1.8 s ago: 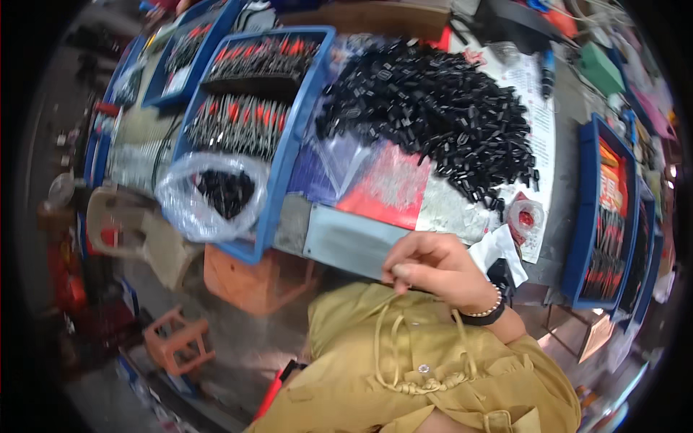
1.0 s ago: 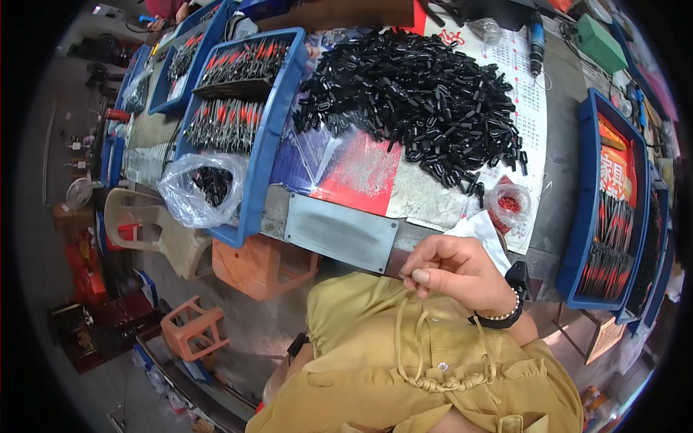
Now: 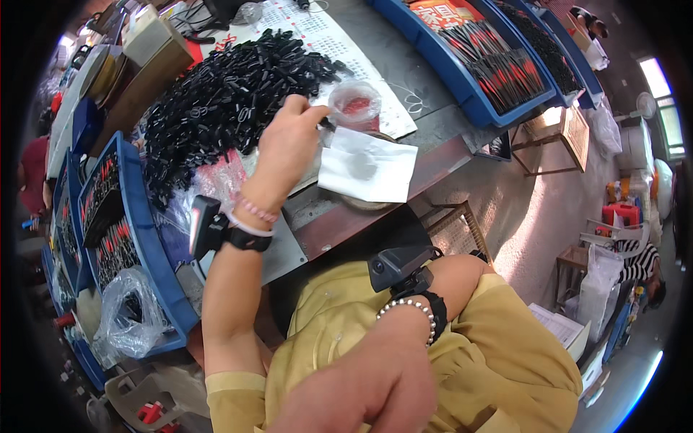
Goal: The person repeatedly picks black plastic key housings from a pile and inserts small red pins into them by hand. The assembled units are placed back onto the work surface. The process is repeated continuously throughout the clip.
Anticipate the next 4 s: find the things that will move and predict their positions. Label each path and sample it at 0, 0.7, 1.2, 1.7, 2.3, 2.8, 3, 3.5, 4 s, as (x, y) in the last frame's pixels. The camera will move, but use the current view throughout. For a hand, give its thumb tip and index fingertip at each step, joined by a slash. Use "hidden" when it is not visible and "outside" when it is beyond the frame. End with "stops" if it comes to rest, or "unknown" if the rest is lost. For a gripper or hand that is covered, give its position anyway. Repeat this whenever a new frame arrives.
black plastic key housing: (326, 124) (276, 117) (290, 229) (315, 253) (310, 256) (289, 264) (295, 270) (286, 263) (310, 257)
left hand: (310, 132)/(322, 113) (275, 122)/(275, 108) (286, 239)/(290, 218) (309, 263)/(314, 236) (311, 269)/(314, 243) (293, 276)/(287, 258) (303, 276)/(295, 266) (263, 265)/(289, 255) (293, 262)/(310, 241)
right hand: outside (372, 219)/(362, 212) (336, 214)/(328, 207) (307, 235)/(297, 231) (359, 138)/(357, 129) (368, 100)/(366, 102) (366, 102)/(367, 102) (372, 98)/(373, 94) (375, 91)/(371, 86)

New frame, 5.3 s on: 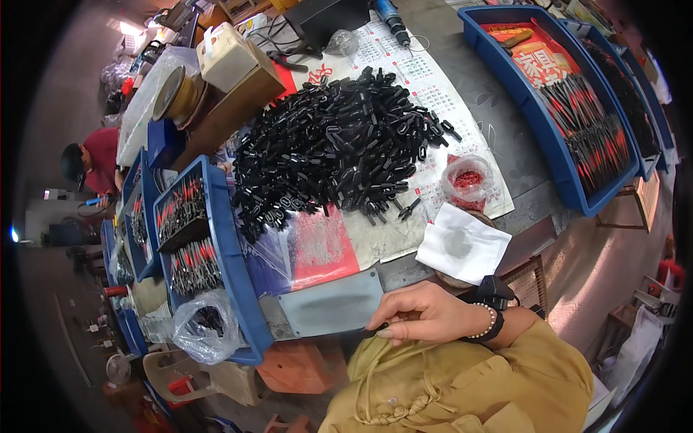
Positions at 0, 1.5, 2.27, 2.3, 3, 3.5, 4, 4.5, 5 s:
black plastic key housing: (392, 322) (376, 336) (368, 331) (366, 331) (386, 334) stops
small red pin: hidden hidden (386, 316) (387, 316) hidden hidden hidden (385, 326) (386, 334)
left hand: (291, 390)/(297, 389) (285, 367)/(287, 362) (372, 337)/(367, 320) (372, 338)/(367, 321) (384, 343)/(389, 327) (385, 343)/(385, 333) (385, 347)/(376, 330) (388, 344)/(369, 322) (389, 344)/(380, 333)
right hand: (389, 334)/(374, 327) (396, 336)/(384, 330) (390, 322)/(378, 309) (390, 321)/(379, 309) (391, 314)/(383, 308) (391, 323)/(384, 319) (389, 331)/(381, 326) (388, 333)/(391, 326) (390, 340)/(390, 333)

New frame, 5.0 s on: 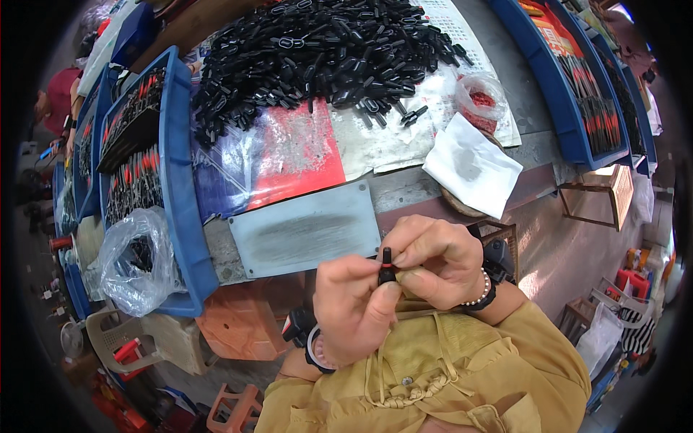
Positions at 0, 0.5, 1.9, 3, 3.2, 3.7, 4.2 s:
black plastic key housing: (414, 116) (414, 116) (412, 112) (420, 193) (424, 198) (394, 206) (397, 222)
left hand: (387, 283)/(373, 268) (383, 278)/(361, 261) (405, 120)/(390, 112) (421, 210)/(423, 190) (427, 216)/(429, 196) (399, 221)/(405, 199) (401, 242)/(405, 217)
right hand: (395, 272)/(400, 259) (400, 268)/(396, 262) (474, 104)/(474, 101) (483, 89)/(483, 85) (485, 90)/(484, 86) (488, 90)/(487, 86) (477, 106)/(476, 106)

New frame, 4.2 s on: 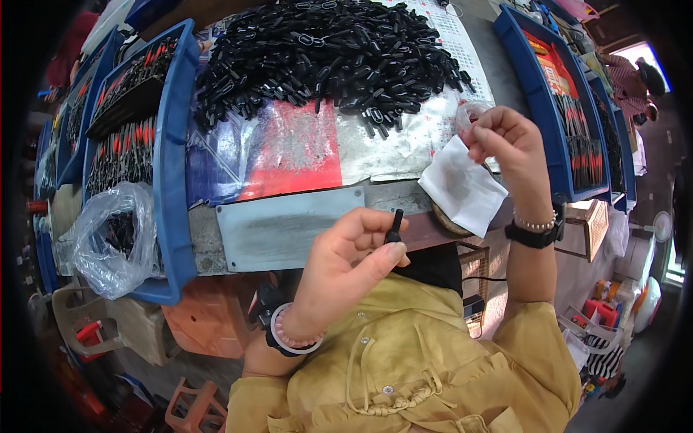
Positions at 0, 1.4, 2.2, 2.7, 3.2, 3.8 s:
black plastic key housing: (394, 229) (416, 238) (417, 241) (419, 244) stops
left hand: (396, 249)/(400, 225) (411, 259)/(416, 235) (413, 260)/(418, 238) (416, 266)/(419, 243) stops
right hand: (476, 131)/(476, 132) (496, 114)/(492, 115) (502, 118)/(493, 111) (505, 109)/(497, 113) (497, 115)/(494, 122) (479, 128)/(479, 120)

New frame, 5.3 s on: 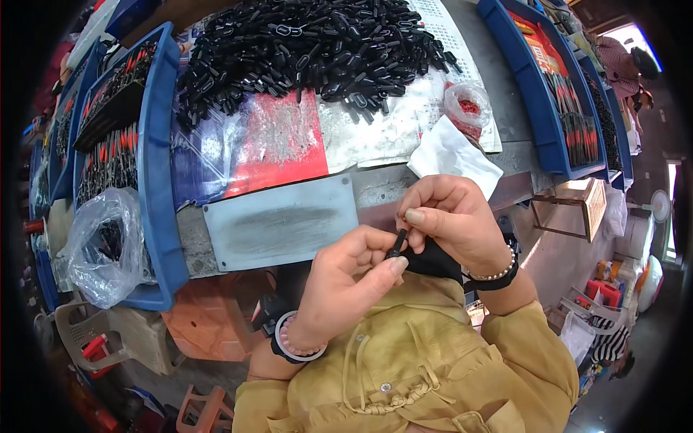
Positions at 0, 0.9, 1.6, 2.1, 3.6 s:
black plastic key housing: (396, 246) (392, 257) (390, 253) (387, 258) hidden
left hand: (400, 262)/(400, 247) (397, 272)/(382, 237) (390, 269)/(370, 247) (385, 278)/(368, 256) (346, 114)/(356, 95)
right hand: (409, 213)/(403, 213) (400, 251)/(401, 238) (397, 255)/(401, 243) (399, 265)/(398, 256) (465, 336)/(474, 326)

